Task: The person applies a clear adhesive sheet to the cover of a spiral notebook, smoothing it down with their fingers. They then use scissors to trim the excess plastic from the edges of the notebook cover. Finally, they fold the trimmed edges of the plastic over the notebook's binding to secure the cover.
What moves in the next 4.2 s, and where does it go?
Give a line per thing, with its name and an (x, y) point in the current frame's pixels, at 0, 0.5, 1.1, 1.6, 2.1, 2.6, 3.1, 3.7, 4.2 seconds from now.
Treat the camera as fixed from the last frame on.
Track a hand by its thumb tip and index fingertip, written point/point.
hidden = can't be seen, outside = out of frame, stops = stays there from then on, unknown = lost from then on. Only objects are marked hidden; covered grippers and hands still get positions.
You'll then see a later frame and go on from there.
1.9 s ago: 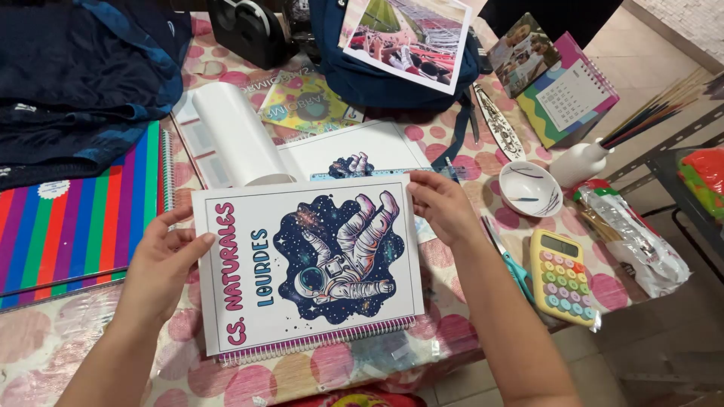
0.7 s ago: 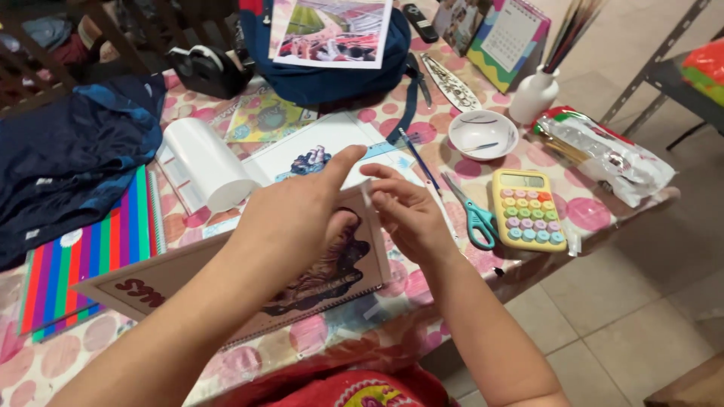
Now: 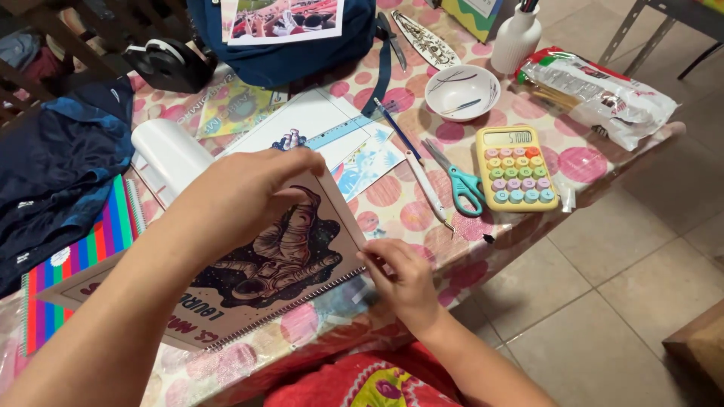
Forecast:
spiral notebook with astronaut cover: (249, 262) (242, 264) (239, 267) (237, 268) (230, 272) (225, 275) (224, 277) (213, 284) (210, 288)
left hand: (302, 199)/(318, 171) (310, 196)/(321, 181) (311, 201)/(320, 172) (307, 201)/(315, 169) (306, 202)/(317, 166) (303, 203)/(316, 166) (292, 207)/(313, 158) (296, 215)/(306, 141) (293, 214)/(305, 135)
right hand: (360, 260)/(364, 246) (354, 260)/(361, 246) (356, 261)/(360, 250) (361, 267)/(360, 247) (354, 273)/(346, 246) (338, 233)/(339, 223) (335, 232)/(324, 221) (314, 198)/(310, 183) (313, 197)/(309, 183)

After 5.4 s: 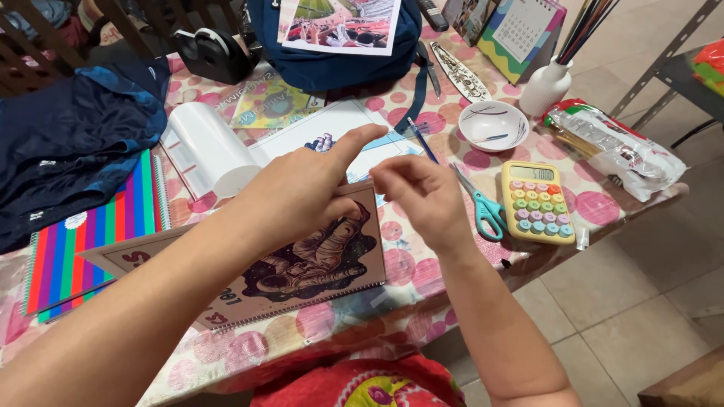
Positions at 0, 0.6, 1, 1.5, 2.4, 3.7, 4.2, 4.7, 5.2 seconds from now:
spiral notebook with astronaut cover: (262, 269) (265, 267) (263, 269) (261, 272) (249, 275) (251, 277) (258, 275) stops
left hand: (351, 208)/(382, 131) (351, 201)/(381, 128) (349, 196)/(379, 123) (357, 212)/(369, 135) (304, 193)/(314, 179) (306, 197)/(331, 194) (317, 200)/(319, 198) (320, 200)/(318, 188) (337, 183)/(338, 192)
right hand: (379, 175)/(374, 173) (376, 223)/(375, 216) (380, 272)/(390, 274) (371, 258)/(374, 238) (366, 189)/(361, 183) (364, 192)/(365, 188) (404, 151)/(383, 156) (373, 189)/(385, 167) (376, 188)/(380, 177)

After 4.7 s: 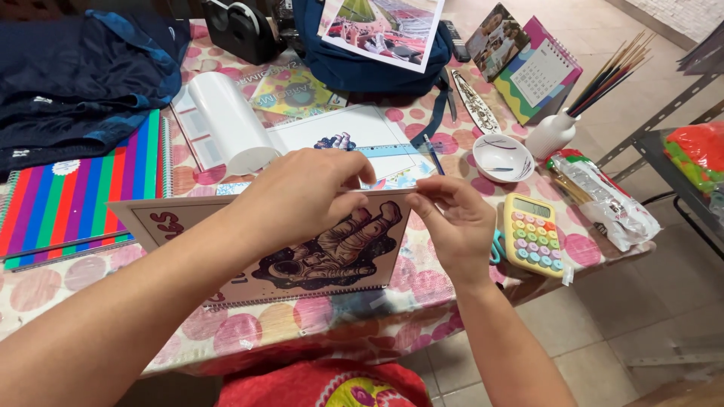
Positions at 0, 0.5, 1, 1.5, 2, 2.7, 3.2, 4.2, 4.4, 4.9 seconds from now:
spiral notebook with astronaut cover: (283, 258) (282, 255) (281, 255) (283, 253) (296, 265) (350, 257) (291, 250) (242, 306) (236, 307) (231, 309)
left hand: (365, 197)/(360, 186) (385, 185)/(379, 193) (388, 195)/(382, 204) (383, 190)/(381, 197) (380, 174)/(386, 170) (405, 216)/(399, 211) (283, 355)/(291, 345) outside outside outside
right hand: (408, 196)/(423, 178) (409, 196)/(413, 186) (423, 182)/(418, 178) (406, 183)/(406, 189) (422, 186)/(413, 160) (419, 230)/(417, 212) (319, 363)/(306, 338) outside outside outside

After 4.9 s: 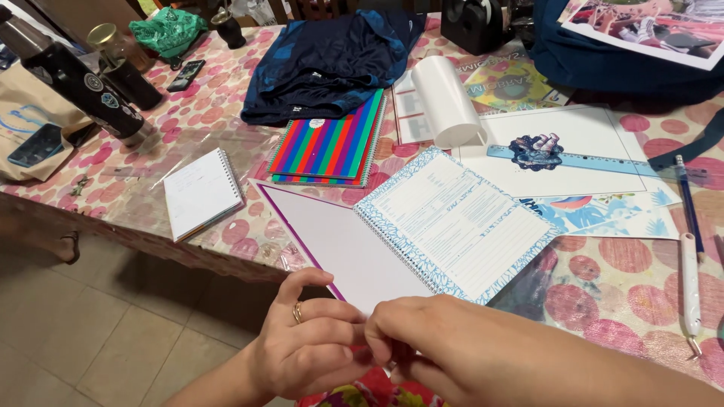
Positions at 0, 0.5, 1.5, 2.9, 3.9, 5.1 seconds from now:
left hand: (378, 360)/(338, 358) (377, 356)/(344, 356) (382, 353)/(339, 355) (386, 350)/(344, 354) (376, 353)/(341, 349) (391, 351)/(351, 344)
right hand: (414, 367)/(394, 374) (414, 364)/(391, 363) (413, 367)/(393, 366) (433, 360)/(404, 359) (392, 370)/(407, 369) (402, 401)/(419, 361)

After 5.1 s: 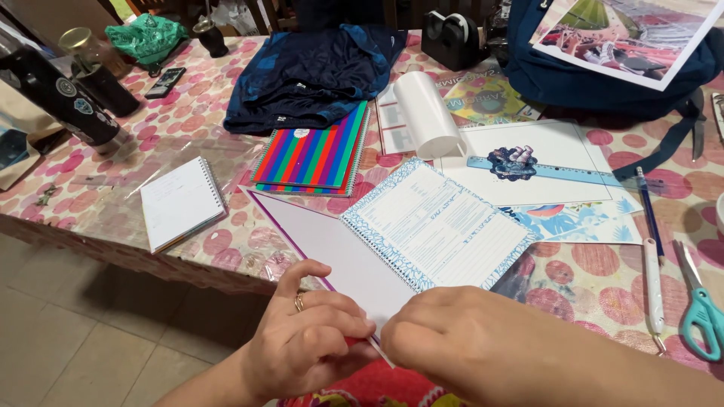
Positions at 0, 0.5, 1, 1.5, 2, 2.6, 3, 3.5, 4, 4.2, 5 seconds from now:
spiral notebook with astronaut cover: (380, 251) (382, 250) (378, 251) (377, 251) (373, 250) (373, 250) (368, 253) (362, 255) (361, 255) (362, 254) (371, 254)
left hand: (381, 353)/(342, 347) (359, 353)/(335, 348) (384, 346)/(332, 351) (386, 352)/(333, 354) (384, 348)/(335, 352) (366, 355)/(338, 351) (379, 340)/(336, 350) (377, 350)/(333, 351) (376, 341)/(334, 351) (380, 343)/(336, 350) (385, 345)/(338, 351)
right hand: (394, 399)/(409, 360) (364, 366)/(387, 368) (403, 359)/(395, 348) (418, 364)/(398, 365) (415, 355)/(398, 349) (378, 362)/(396, 365) (404, 365)/(416, 372) (396, 355)/(383, 350) (396, 357)/(422, 369) (411, 366)/(403, 351) (415, 351)/(419, 365)

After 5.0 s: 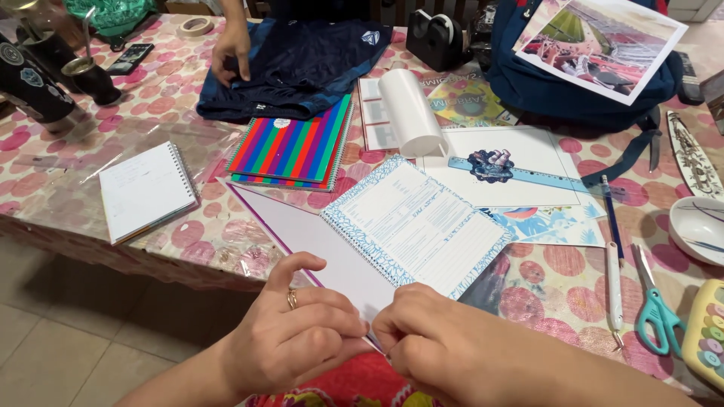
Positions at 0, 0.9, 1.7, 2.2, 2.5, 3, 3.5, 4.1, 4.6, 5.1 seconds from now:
spiral notebook with astronaut cover: (361, 251) (364, 250) (363, 250) (359, 245) (370, 239) (388, 230) (416, 235) (423, 234) (426, 226) (426, 219)
left hand: (375, 344)/(327, 351) (381, 334)/(355, 334) (379, 315)/(367, 321) (386, 303)/(377, 315) (400, 300)/(395, 299) (402, 275)/(415, 286) (433, 286)/(425, 280) (444, 287)/(427, 280) (444, 280)/(432, 278) (436, 277)/(439, 273)
right hand: (403, 350)/(406, 363) (408, 342)/(436, 312) (429, 339)/(450, 367) (434, 328)/(467, 353) (441, 325)/(477, 328) (443, 310)/(493, 305) (455, 296)/(496, 286) (457, 286)/(489, 276) (459, 277)/(497, 265) (460, 273)/(477, 248)

